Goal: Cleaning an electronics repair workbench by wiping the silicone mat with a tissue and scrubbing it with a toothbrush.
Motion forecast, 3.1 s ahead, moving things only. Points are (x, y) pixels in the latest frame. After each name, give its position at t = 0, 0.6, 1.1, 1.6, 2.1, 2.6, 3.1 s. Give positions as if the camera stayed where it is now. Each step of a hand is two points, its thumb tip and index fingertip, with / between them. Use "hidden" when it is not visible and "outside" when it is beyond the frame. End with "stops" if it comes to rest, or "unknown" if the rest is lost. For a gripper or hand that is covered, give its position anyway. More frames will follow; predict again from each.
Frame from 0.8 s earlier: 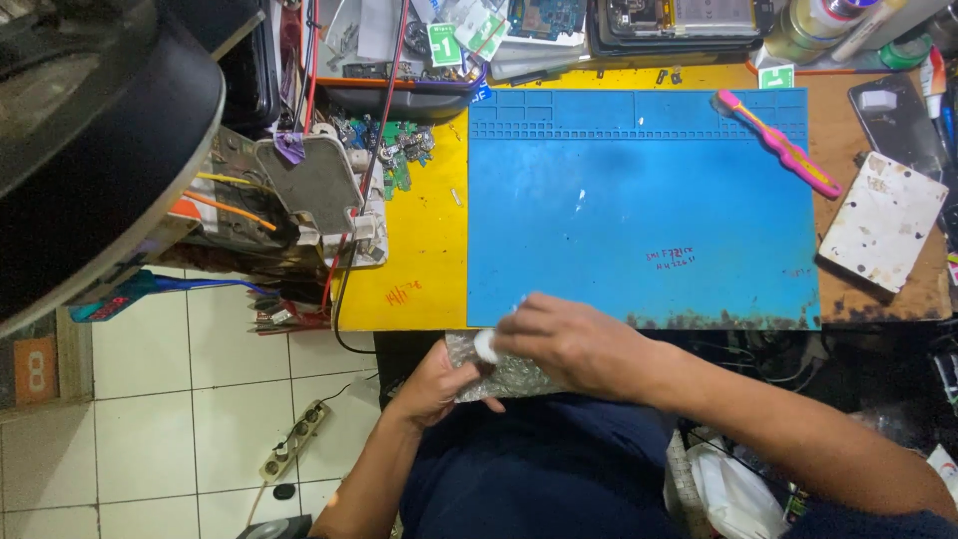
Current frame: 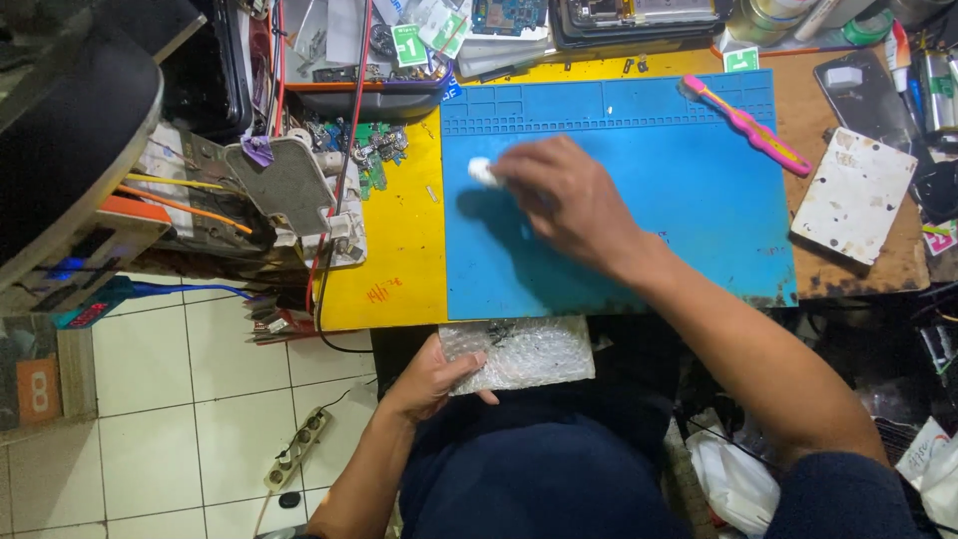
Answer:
white tissue wad: (482, 171) (551, 186) (649, 266) (662, 280) (615, 207) (539, 285) (652, 357)
bubble wrap pouch: (518, 353) (529, 353) (540, 354) (587, 360) (569, 353) (534, 359) (544, 360)
left hand: (485, 358)/(497, 330) (497, 356)/(508, 337) (509, 362)/(501, 355) (548, 365)/(559, 354) (534, 361)/(546, 348) (515, 354)/(518, 346) (508, 374)/(523, 370)
right hand: (515, 184)/(494, 176) (582, 199)/(560, 190) (688, 296)/(665, 267) (681, 307)/(667, 290) (636, 233)/(624, 218) (578, 307)/(537, 291) (641, 349)/(650, 365)

